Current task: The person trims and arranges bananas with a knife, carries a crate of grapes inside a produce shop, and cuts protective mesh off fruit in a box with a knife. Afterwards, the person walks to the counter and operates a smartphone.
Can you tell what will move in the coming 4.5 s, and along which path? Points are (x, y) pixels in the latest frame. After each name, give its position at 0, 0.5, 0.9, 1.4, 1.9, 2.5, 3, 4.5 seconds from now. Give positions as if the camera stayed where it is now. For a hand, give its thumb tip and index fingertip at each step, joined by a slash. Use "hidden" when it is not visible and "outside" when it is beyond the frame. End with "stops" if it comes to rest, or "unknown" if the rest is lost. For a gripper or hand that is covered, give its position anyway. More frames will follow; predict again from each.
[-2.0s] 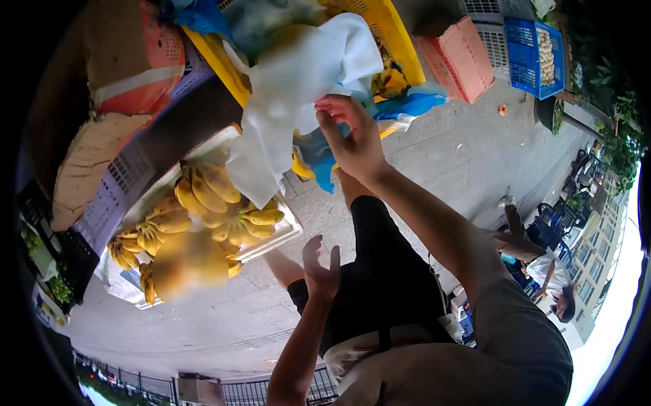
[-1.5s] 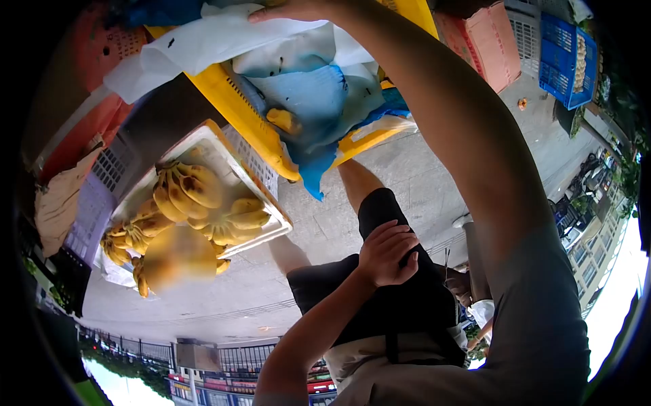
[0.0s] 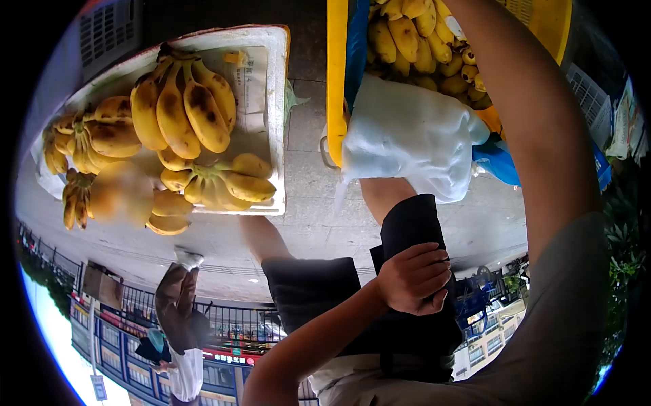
large yellow banana bunch: (409, 28) (404, 32) (399, 35) (390, 41) (404, 124) (88, 276) (81, 215) (64, 206)

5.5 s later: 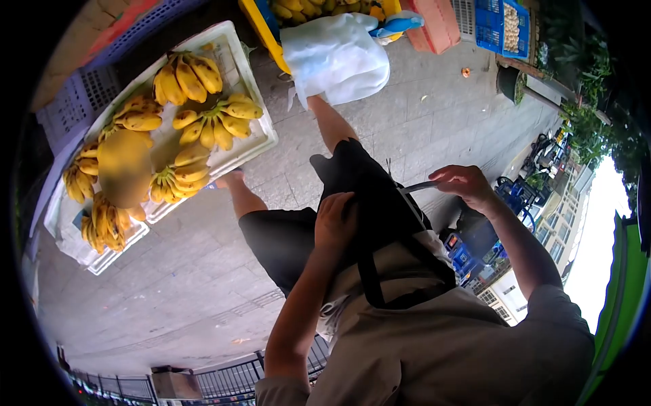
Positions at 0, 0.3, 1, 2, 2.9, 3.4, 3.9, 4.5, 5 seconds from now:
left hand: (353, 204)/(352, 194) (332, 185)/(328, 177) (401, 99)/(400, 96) (400, 85)/(401, 84) (398, 92)/(400, 94) (393, 98)/(394, 98) (392, 103)/(394, 104) (391, 99)/(393, 101) (379, 63)/(381, 61)
right hand: (439, 190)/(435, 185) (429, 209)/(423, 200) outside (357, 6)/(374, 2) (358, 7)/(377, 1) (355, 2)/(372, 4) outside outside outside

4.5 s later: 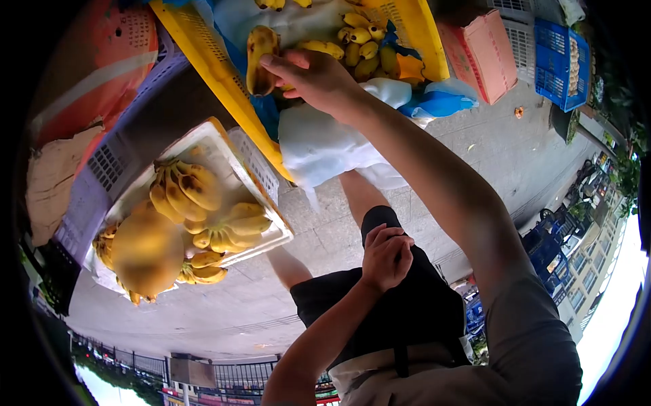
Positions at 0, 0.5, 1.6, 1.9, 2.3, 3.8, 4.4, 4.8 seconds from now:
single brown-spotted banana: (261, 59) (243, 20) stops
small bunch of plump bananas: hidden (286, 0) (271, 313) (243, 340) (253, 375) outside outside outside
left hand: (408, 245)/(411, 245) (396, 213)/(399, 208) (264, 303)/(271, 296) (255, 353)/(248, 352) (280, 392)/(273, 386) outside outside outside
right hand: (265, 62)/(273, 75) outside (310, 335)/(289, 344) (279, 368)/(271, 367) (284, 401)/(275, 400) (343, 323)/(340, 316) (345, 358)/(352, 350) (365, 382)/(372, 370)

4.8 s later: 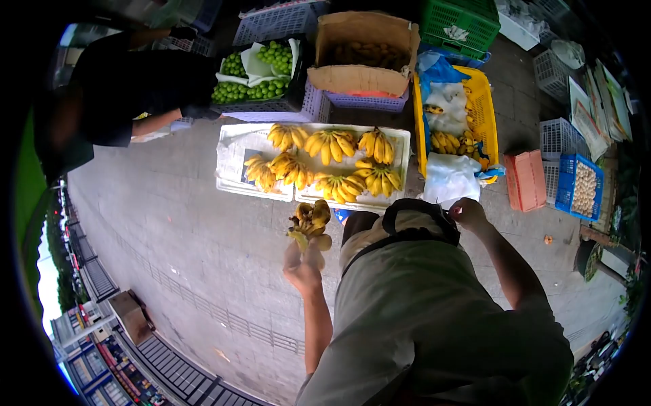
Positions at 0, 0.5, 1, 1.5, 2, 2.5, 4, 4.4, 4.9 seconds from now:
small bunch of plump bananas: (310, 225) (327, 209) (335, 199) (340, 191) (352, 182) (380, 174) (371, 190) (314, 206) (257, 208)
curved knife with wooden handle: (448, 212) (454, 199) (439, 202) (413, 204) (400, 181) (410, 175) hidden (477, 187) (460, 248)
left hand: (311, 241)/(301, 238) (326, 224)/(317, 216) (333, 216)/(325, 207) (335, 212)/(326, 204) (357, 198)/(345, 188) (389, 192)/(370, 178) (378, 193)/(369, 188) (318, 219)/(310, 218) (253, 215)/(254, 213)
right hand: (452, 213)/(455, 212) (491, 178)/(479, 180) (457, 160)/(449, 172) (410, 230)/(412, 203) (409, 196)/(407, 199) (412, 193)/(416, 187) (509, 164)/(497, 163) (470, 191)/(470, 199) (455, 258)/(462, 260)

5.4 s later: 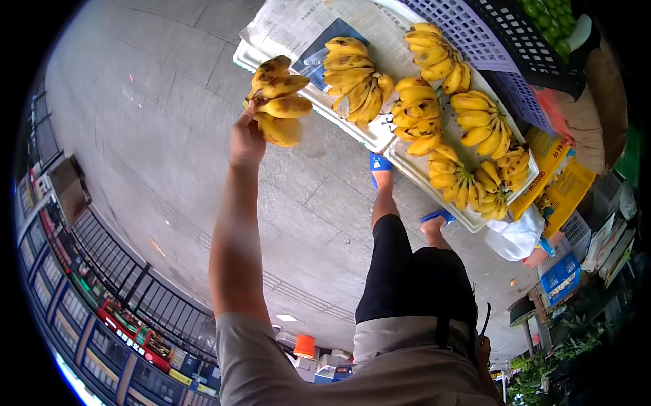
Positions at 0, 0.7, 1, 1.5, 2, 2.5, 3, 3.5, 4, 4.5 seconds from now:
small bunch of plump bananas: (278, 101) (279, 62) stops
curved knife with wooden handle: (485, 323) (462, 335) (463, 331) (492, 313) (520, 301) (526, 281) (537, 271) (535, 269) (529, 271) (525, 271)
medium spotted banana bunch: (540, 192) (540, 192) (540, 192) (540, 192) (540, 192) (540, 192) (529, 184) (534, 186) (535, 192) (535, 196)
left hand: (251, 101)/(266, 94) (262, 67)/(271, 64) (267, 94)/(270, 105) (425, 246)/(414, 239) (521, 310)/(517, 305) (531, 276)/(530, 277) (541, 266)/(536, 260) (541, 263)/(538, 259) (535, 266)/(534, 260) (531, 268)/(532, 261)
right hand: (479, 335)/(479, 337) (456, 350)/(455, 356) (455, 348)/(456, 352) (488, 321)/(483, 324) (520, 318)/(526, 311) (553, 226)/(553, 222) (539, 172)/(536, 174) (542, 186)/(540, 182) (546, 185)/(548, 185) (543, 187)/(542, 183)

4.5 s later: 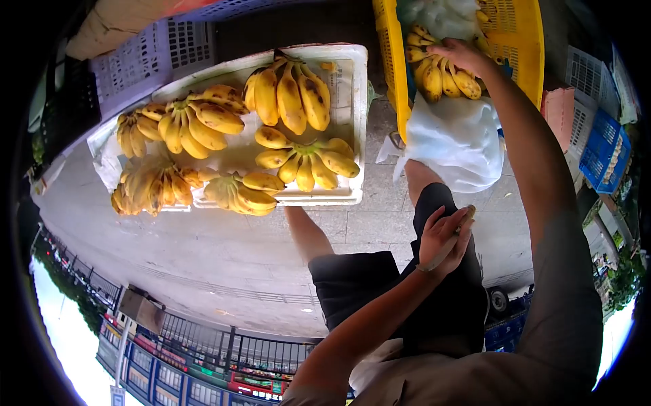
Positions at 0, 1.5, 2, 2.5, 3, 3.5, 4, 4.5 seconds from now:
curved knife with wooden handle: (450, 242) (215, 253) (212, 251) (253, 257) (422, 247) (486, 232) (487, 224) (485, 233)
medium spotted banana bunch: (444, 73) (115, 177) (116, 171) (106, 171) stops
left hand: (470, 227)/(468, 210) (206, 247)/(215, 256) (206, 244)/(214, 256) (259, 251)/(264, 260) (447, 251)/(455, 248) (510, 223)/(506, 218) (513, 216)/(508, 213) (508, 223)/(507, 217)
right hand: (426, 50)/(438, 45) (89, 192)/(96, 188) (97, 184)/(100, 182) (115, 236)/(117, 229) (508, 108)/(506, 106) (482, 42)/(488, 49) (490, 48)/(489, 62) (495, 57)/(485, 63)

